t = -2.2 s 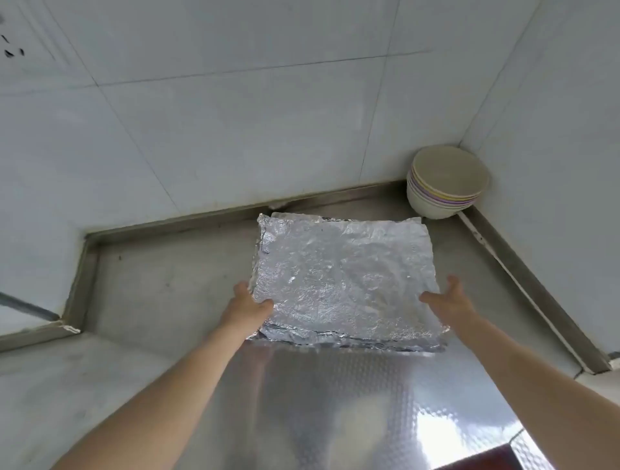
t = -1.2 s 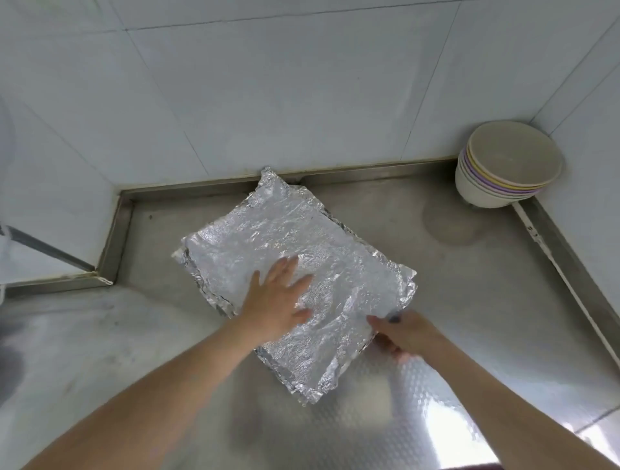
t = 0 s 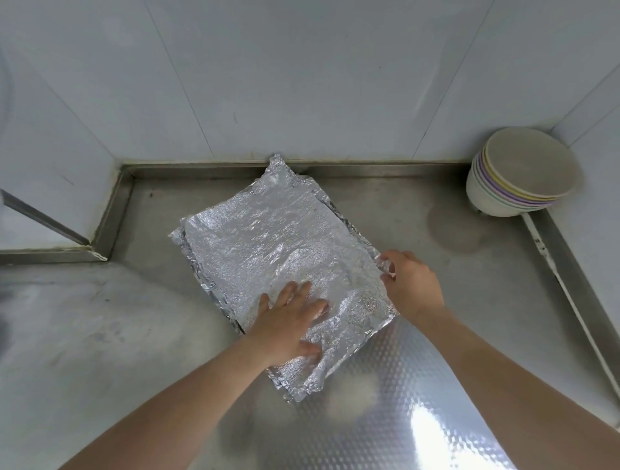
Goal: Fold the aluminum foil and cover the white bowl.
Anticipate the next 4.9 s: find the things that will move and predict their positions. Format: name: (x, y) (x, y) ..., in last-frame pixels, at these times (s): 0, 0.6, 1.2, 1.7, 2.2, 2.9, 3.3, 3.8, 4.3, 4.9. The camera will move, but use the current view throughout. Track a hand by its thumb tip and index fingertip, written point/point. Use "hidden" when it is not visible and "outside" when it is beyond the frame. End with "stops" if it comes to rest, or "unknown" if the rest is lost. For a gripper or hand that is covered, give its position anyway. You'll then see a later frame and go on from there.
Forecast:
stack of aluminum foil sheets: (286, 273) (286, 273) (286, 273) (286, 273) (286, 273) (243, 276) (217, 281) (209, 281) stops
single aluminum foil sheet: (288, 269) (295, 271) (304, 264) (430, 148) (433, 257) (441, 320) (437, 302) (428, 299) (429, 286) (438, 261)
left hand: (319, 345)/(326, 297) (348, 241)/(370, 216) (344, 211)/(347, 214) outside (358, 162)/(354, 167) (336, 286)/(360, 275) (337, 322)/(375, 300) (335, 323)/(366, 313) (346, 302)/(369, 301) (371, 283)/(355, 290)
right hand: (384, 275)/(382, 257) (386, 255)/(381, 250) (391, 244)/(402, 218) outside/(534, 201) (538, 269)/(532, 274) (517, 301)/(513, 299) (502, 305)/(507, 296) (517, 366)/(469, 330) (510, 363)/(476, 328) (492, 304)/(514, 327)

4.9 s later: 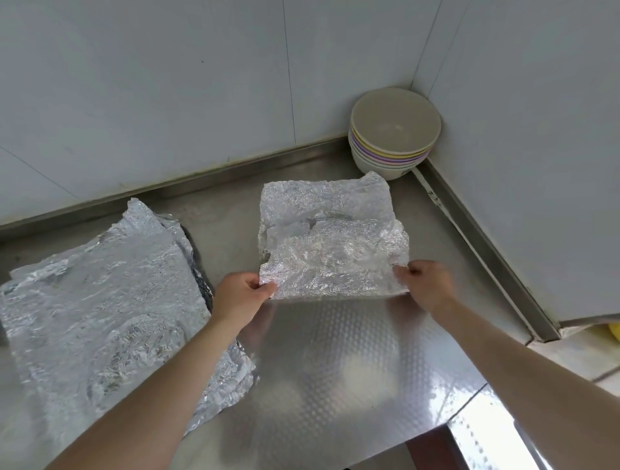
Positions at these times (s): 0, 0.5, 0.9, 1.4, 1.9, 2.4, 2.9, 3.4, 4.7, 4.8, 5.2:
single aluminum foil sheet: (332, 242) (329, 247) (328, 248) (323, 256) (324, 256) (325, 254) (328, 267) (326, 274) (314, 261) stops
left hand: (275, 284)/(252, 298) (273, 284)/(258, 298) (273, 285)/(259, 294) (346, 296)/(334, 262) (348, 299)/(331, 263) (331, 281)/(318, 250) (328, 280)/(317, 258) (324, 258)/(309, 230) (310, 248)/(305, 228) (307, 252)/(296, 227) (309, 255)/(292, 228)
right hand: (396, 268)/(415, 285) (397, 265)/(405, 270) (394, 263)/(402, 263) (393, 274)/(402, 277) (342, 278)/(348, 251) (351, 269)/(362, 239) (335, 255)/(338, 228) (346, 204)/(365, 198) (311, 236)/(315, 214) (313, 243)/(318, 216) (326, 230)/(331, 208)

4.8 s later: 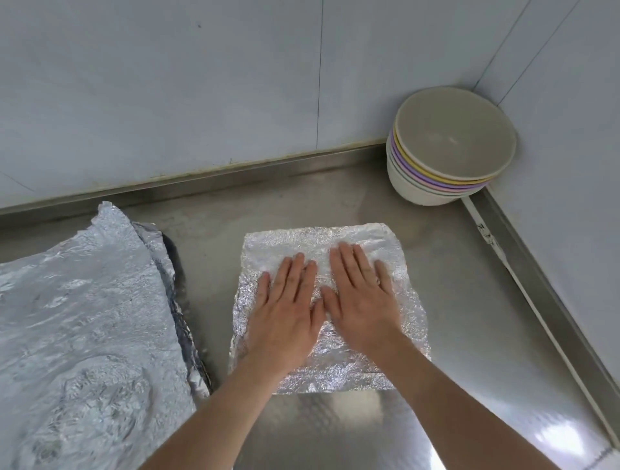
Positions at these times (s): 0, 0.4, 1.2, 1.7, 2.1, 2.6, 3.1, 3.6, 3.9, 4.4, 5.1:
single aluminum foil sheet: (327, 308) (324, 308) (319, 297) (292, 238) (69, 264) outside outside (377, 421) (354, 351) (371, 374) (341, 459)
white bowl: (454, 135) (454, 135) (461, 129) (499, 146) (337, 408) hidden hidden hidden hidden outside (323, 448)
left hand: (320, 293)/(308, 257) (322, 298)/(304, 259) (333, 359)/(341, 328) (241, 255)/(253, 282) (8, 279)/(34, 296) outside/(131, 468) outside/(167, 459) (317, 369)/(311, 358) (261, 339)/(277, 322) (287, 447)/(281, 432) outside/(321, 462)
right hand: (328, 281)/(338, 245) (349, 269)/(355, 237) (464, 153)/(461, 144) (483, 218)/(487, 219) (354, 442)/(347, 446) outside outside outside/(375, 405) (458, 444)/(428, 362) (383, 455)/(361, 369) outside/(333, 458)

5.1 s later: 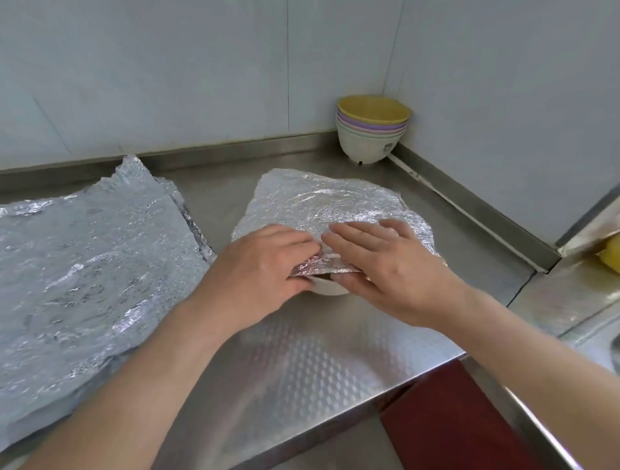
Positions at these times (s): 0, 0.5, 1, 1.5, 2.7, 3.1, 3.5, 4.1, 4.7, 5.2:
single aluminum foil sheet: (331, 221) (340, 237) (322, 281) (319, 284) (310, 281) (310, 280) (308, 276) (313, 279) (316, 274) (319, 274)
white bowl: (327, 284) (327, 284) (327, 284) (327, 284) (327, 284) (327, 284) (327, 284) (327, 284) (327, 284) (350, 309)
left hand: (312, 286)/(318, 247) (297, 273)/(314, 272) (252, 322)/(289, 318) (253, 331)/(287, 315) (274, 310)/(291, 321) (302, 337)/(306, 314) (322, 318)/(327, 306) (317, 322)/(325, 309) (310, 313)/(314, 307) (367, 330)/(362, 324)
right hand: (334, 272)/(326, 240) (355, 276)/(359, 272) (387, 317)/(362, 320) (384, 321)/(362, 320) (391, 307)/(362, 302) (368, 306)/(353, 296) (383, 300)/(369, 303) (357, 332)/(369, 321) (338, 313)/(338, 310) (394, 318)/(390, 320)

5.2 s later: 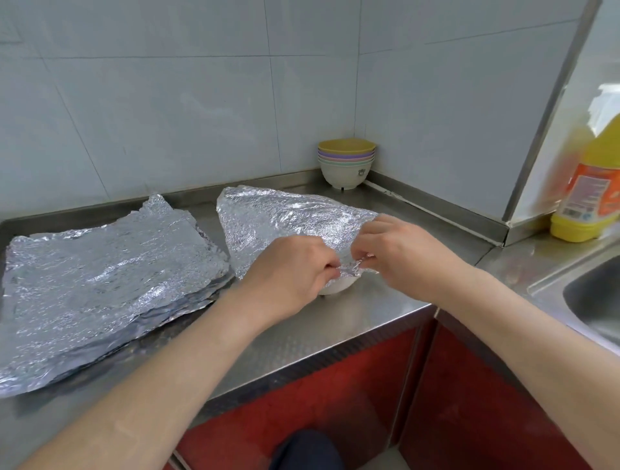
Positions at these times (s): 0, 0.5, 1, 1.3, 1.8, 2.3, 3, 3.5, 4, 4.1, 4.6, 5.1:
single aluminum foil sheet: (300, 231) (315, 252) (317, 253) (319, 252) (324, 248) (335, 264) (326, 252) (332, 262) (326, 255) (323, 256) (323, 261) (319, 255)
left hand: (340, 266)/(337, 268) (327, 279)/(333, 266) (323, 269)/(327, 264) (328, 263)/(333, 258) (329, 264)/(320, 266) (338, 247)/(342, 243) (342, 273)/(332, 273) (339, 247)/(351, 240) (343, 280)/(340, 278) (352, 279)/(349, 278) (342, 282)/(343, 273) (349, 276)/(337, 279)
right hand: (365, 266)/(360, 263) (356, 273)/(353, 275) (375, 263)/(369, 262) (344, 261)/(342, 261) (348, 271)/(348, 267) (368, 257)/(364, 251) (347, 280)/(347, 273) (363, 267)/(359, 262) (364, 279)/(361, 274) (372, 275)/(367, 269) (360, 274)/(355, 268) (367, 277)/(360, 274)

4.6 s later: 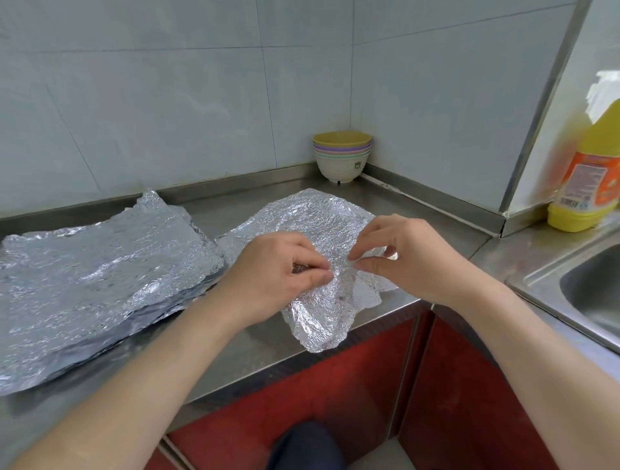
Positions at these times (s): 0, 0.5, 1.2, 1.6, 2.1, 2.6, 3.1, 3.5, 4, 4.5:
single aluminum foil sheet: (315, 254) (311, 248) (312, 250) (315, 253) (315, 252) (325, 263) (318, 256) (329, 263) (328, 255) (340, 260)
left hand: (334, 274)/(335, 266) (340, 269)/(329, 272) (338, 274)/(336, 267) (353, 260)/(355, 261) (341, 274)/(338, 270) (343, 250)/(348, 248) (350, 276)/(342, 277) (354, 234)/(356, 243) (345, 279)/(345, 274) (339, 254)/(340, 254)
right hand: (352, 266)/(347, 260) (359, 269)/(352, 266) (344, 270)/(337, 268) (365, 260)/(355, 258) (347, 269)/(338, 265) (378, 251)/(363, 248) (357, 279)/(358, 275) (381, 255)/(366, 244) (358, 276)/(356, 271) (353, 263)/(349, 257)

